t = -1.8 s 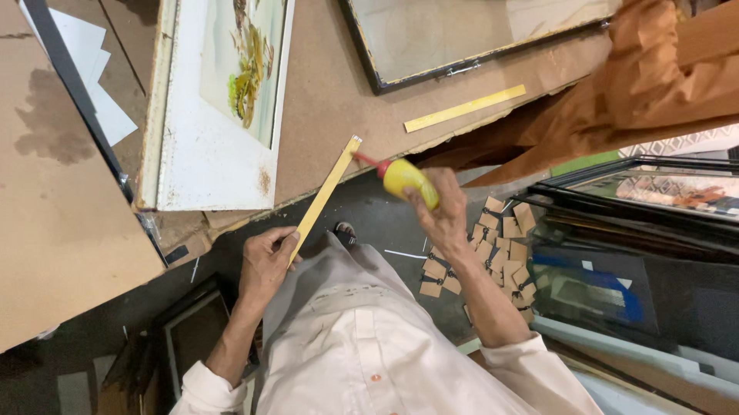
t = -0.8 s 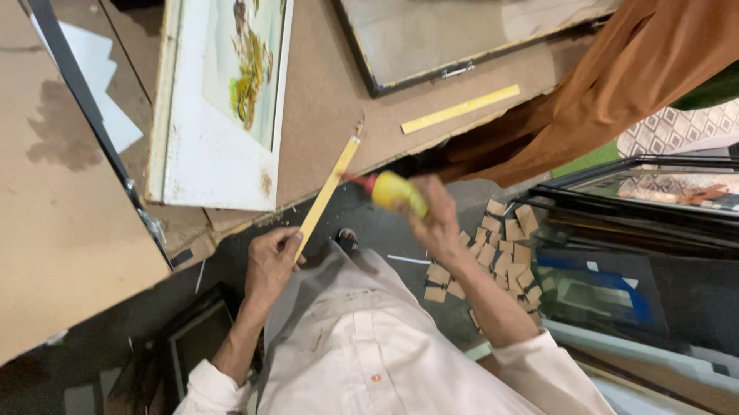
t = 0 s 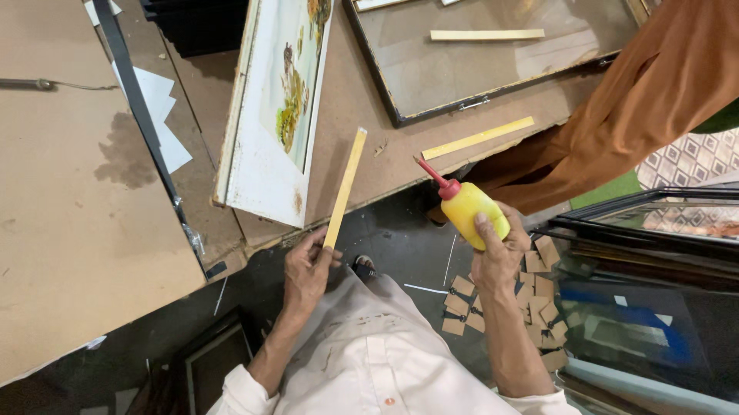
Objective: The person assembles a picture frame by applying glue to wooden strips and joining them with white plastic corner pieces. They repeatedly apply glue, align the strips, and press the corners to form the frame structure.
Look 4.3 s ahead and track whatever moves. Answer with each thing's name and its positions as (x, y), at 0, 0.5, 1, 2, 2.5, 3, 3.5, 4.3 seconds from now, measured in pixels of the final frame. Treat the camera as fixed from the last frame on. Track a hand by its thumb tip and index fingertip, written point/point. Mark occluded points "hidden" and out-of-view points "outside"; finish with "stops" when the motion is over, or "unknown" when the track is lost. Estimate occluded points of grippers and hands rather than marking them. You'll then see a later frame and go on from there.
yellow glue bottle with red nozzle: (471, 212) (522, 221) (581, 201) (439, 168) (428, 210) (426, 221) (429, 229) (423, 181)
yellow wooden strip with white tip: (346, 188) (392, 108) (396, 182) (363, 194) (360, 189) (358, 188) (359, 187) (354, 180)
left hand: (328, 244)/(329, 228) (381, 184)/(380, 181) (394, 236)/(394, 235) (361, 261)/(359, 257) (357, 258)/(354, 250) (355, 255)/(354, 247) (352, 255)/(349, 246) (346, 252)/(340, 244)
right hand: (479, 216)/(484, 202) (541, 232)/(510, 207) (605, 202)/(565, 185) (441, 166)/(441, 150) (431, 206)/(432, 189) (430, 223)/(431, 210) (433, 231)/(431, 216) (428, 185)/(431, 171)

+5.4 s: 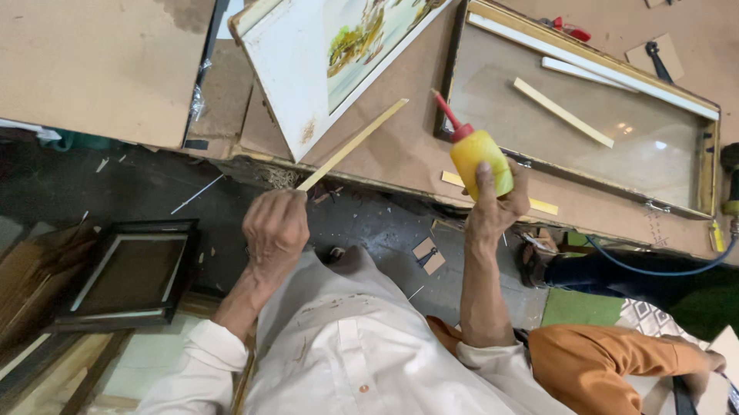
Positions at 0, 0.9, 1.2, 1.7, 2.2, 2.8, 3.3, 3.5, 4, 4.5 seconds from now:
yellow glue bottle with red nozzle: (479, 161) (434, 168) (436, 160) (429, 166) (421, 187) (404, 199) (388, 222) (402, 209) (394, 217) (392, 221)
yellow wooden strip with white tip: (351, 145) (355, 167) (353, 160) (349, 163) (351, 164) (351, 162) (349, 165) stops
left hand: (301, 202)/(299, 195) (309, 238)/(311, 223) (306, 235)/(309, 219) (304, 229)/(306, 218) (304, 234)/(306, 217) (305, 237)/(308, 219) (301, 237)/(306, 219) (303, 236)/(304, 219) (300, 230)/(302, 217) (304, 221)/(292, 207)
right hand: (479, 173)/(488, 167) (438, 158)/(451, 148) (441, 154)/(453, 145) (437, 153)/(451, 142) (431, 175)/(441, 166) (414, 193)/(426, 181) (401, 213)/(411, 200) (401, 211)/(411, 201) (388, 225)/(398, 212) (387, 229)/(400, 214)

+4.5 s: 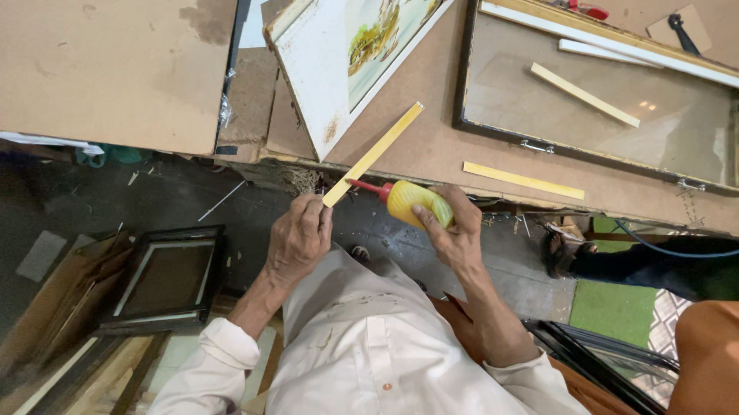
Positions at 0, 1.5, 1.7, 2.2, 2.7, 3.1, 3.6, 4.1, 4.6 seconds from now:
yellow glue bottle with red nozzle: (416, 204) (431, 177) (451, 152) (467, 129) (508, 122) (485, 136) (416, 104) (450, 104) (450, 104)
yellow wooden strip with white tip: (373, 154) (372, 144) (370, 145) (373, 143) (376, 148) (317, 171) (395, 191) (559, 189) (554, 187)
left hand: (330, 209)/(319, 196) (324, 200)/(316, 189) (323, 201)/(315, 188) (324, 200)/(320, 188) (309, 188)/(310, 176) (219, 211)/(215, 207) (295, 197)/(297, 196) (486, 174)/(487, 175) (498, 170)/(498, 171)
right hand: (412, 212)/(423, 196) (439, 169)/(454, 156) (447, 156)/(459, 146) (463, 137)/(474, 132) (518, 135)/(509, 119) (474, 151)/(498, 128) (410, 126)/(441, 102) (563, 235)/(586, 237) (582, 239)/(599, 243)

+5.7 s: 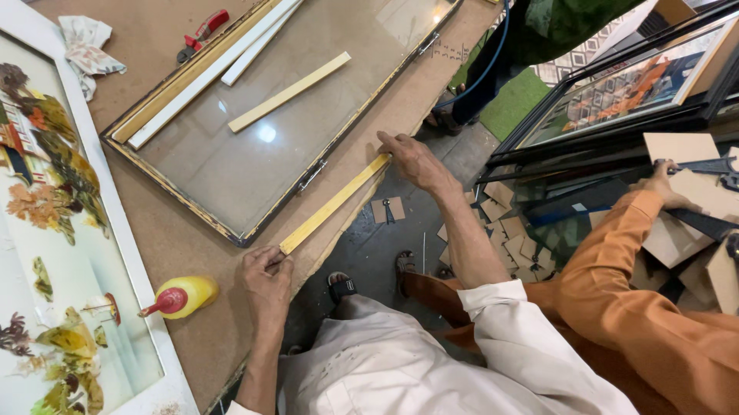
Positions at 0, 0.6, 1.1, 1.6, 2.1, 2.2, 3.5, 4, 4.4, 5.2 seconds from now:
yellow wooden strip with white tip: (335, 204) (329, 198) (370, 205) (386, 238) (392, 267) (392, 267) (312, 220) (290, 244) (294, 255) (306, 271)
left hand: (287, 258)/(280, 247) (301, 254)/(274, 220) (353, 223)/(350, 193) (386, 250)/(383, 227) (393, 272)/(389, 249) (390, 273)/(387, 250) (307, 205)/(310, 194) (276, 217)/(289, 199) (279, 221)/(295, 204) (292, 237)/(305, 216)
right hand: (397, 156)/(381, 130) (396, 157)/(373, 129) (419, 197)/(406, 158) (489, 233)/(518, 203) (463, 253)/(466, 236) (458, 254)/(462, 235) (372, 342)/(394, 293) (351, 359)/(374, 348) (351, 364)/(365, 358) (359, 373)/(375, 373)

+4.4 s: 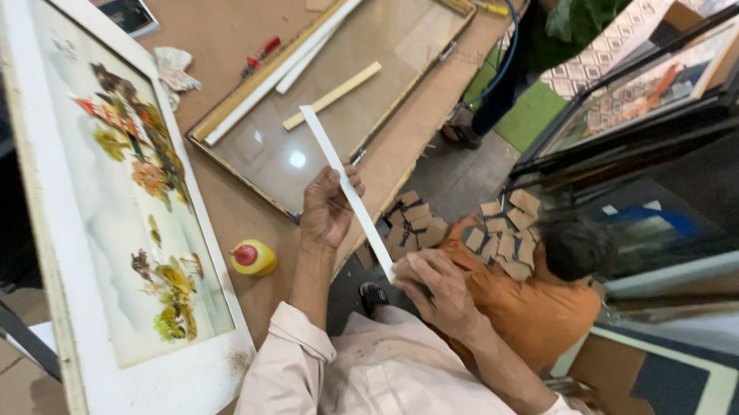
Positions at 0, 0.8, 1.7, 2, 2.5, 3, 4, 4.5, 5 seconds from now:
yellow wooden strip with white tip: (348, 193) (355, 203) (336, 212) (315, 199) (284, 192) (270, 249) (320, 184) (346, 228) (348, 256)
pale cream wooden strip: (333, 96) (333, 96) (333, 96) (333, 96) (333, 96) (328, 87) (361, 160) (383, 226) (381, 258)
left hand: (334, 172)/(344, 163) (344, 184)/(352, 172) (343, 209)/(345, 195) (331, 208)/(330, 200) (295, 172)/(284, 157) (276, 219)/(262, 206) (328, 161)/(319, 143) (359, 214)/(358, 198) (351, 256)/(353, 236)
right hand: (397, 282)/(409, 256) (404, 294)/(418, 272) (440, 277)/(460, 238) (440, 250)/(463, 211) (428, 171)/(440, 138) (337, 99)/(324, 77) (355, 163)/(347, 144) (384, 220)/(372, 211) (389, 265)/(381, 249)

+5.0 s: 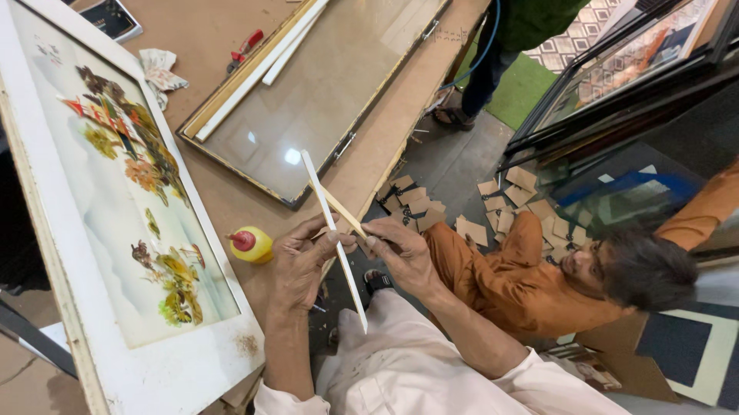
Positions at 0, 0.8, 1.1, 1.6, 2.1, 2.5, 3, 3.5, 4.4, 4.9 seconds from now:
yellow glue bottle with red nozzle: (252, 244) (252, 244) (252, 244) (252, 244) (252, 244) (252, 244) (252, 244) (252, 244) (370, 270) (337, 261)
yellow wooden strip with white tip: (336, 240) (344, 254) (344, 258) (242, 398) outside outside outside outside hidden hidden
pale cream wooden strip: (365, 236) (408, 253) (416, 255) (370, 280) outside outside outside outside (267, 362) (261, 353)
left hand: (335, 234)/(337, 215) (349, 249)/(346, 233) (354, 257)/(346, 240) outside outside outside outside outside (254, 358)/(280, 366) (252, 352)/(269, 359)
right hand: (373, 243)/(365, 227) (411, 241)/(397, 230) (414, 247)/(402, 233) (370, 280)/(356, 266) outside outside outside (213, 288)/(221, 241) (354, 297)/(359, 268) (327, 276)/(328, 256)

